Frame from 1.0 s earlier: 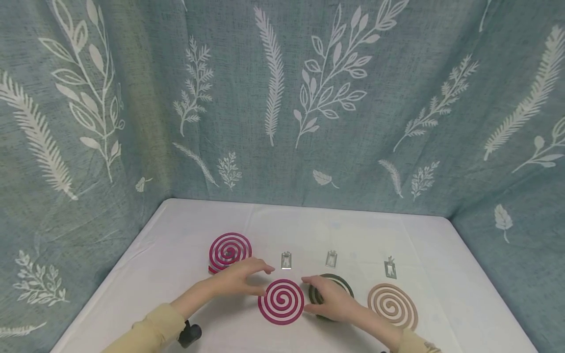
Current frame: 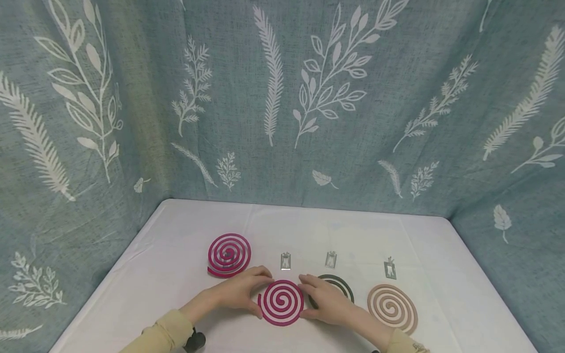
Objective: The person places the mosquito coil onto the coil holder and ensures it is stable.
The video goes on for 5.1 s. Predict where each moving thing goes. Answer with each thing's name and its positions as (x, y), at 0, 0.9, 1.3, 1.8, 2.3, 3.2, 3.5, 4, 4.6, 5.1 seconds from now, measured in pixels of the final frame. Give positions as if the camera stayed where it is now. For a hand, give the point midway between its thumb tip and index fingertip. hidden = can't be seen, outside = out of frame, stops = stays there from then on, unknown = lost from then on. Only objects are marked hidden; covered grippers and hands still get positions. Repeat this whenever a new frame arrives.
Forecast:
magenta mosquito coil: (282, 301) (284, 290) (286, 275) (287, 257) (290, 244) (289, 240) (289, 241) (289, 245) (288, 248) (288, 250)
left hand: (261, 294) (262, 284) (261, 272) (260, 255) (260, 245) (260, 243) (262, 244) (263, 249) (263, 252) (262, 254)
right hand: (287, 296) (287, 283) (295, 267) (296, 253) (297, 245) (295, 242) (294, 243) (294, 246) (291, 249) (290, 250)

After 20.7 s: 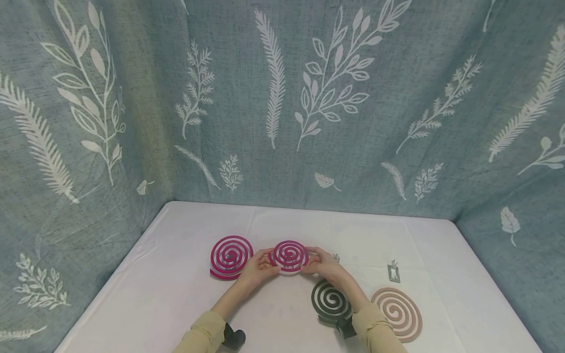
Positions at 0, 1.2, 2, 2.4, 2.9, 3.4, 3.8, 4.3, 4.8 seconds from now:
right hand: (292, 255) (291, 255) (291, 254) (291, 253) (291, 252) (293, 250) (296, 248) (299, 247) (307, 253)

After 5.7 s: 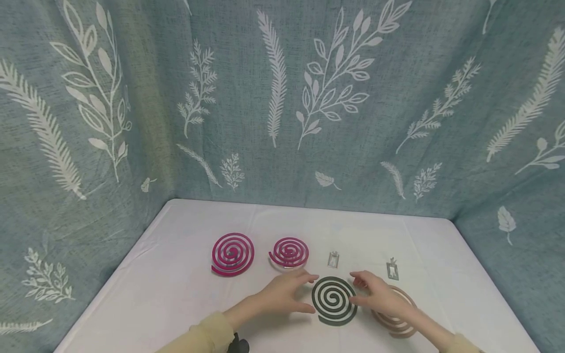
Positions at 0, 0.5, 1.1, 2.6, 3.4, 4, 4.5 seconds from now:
dark green mosquito coil: (335, 300) (335, 300) (334, 300) (334, 288) (339, 257) stops
left hand: (305, 288) (307, 294) (309, 297) (307, 282) (305, 255) (311, 251) (310, 254)
right hand: (335, 282) (335, 293) (334, 296) (334, 284) (342, 259) stops

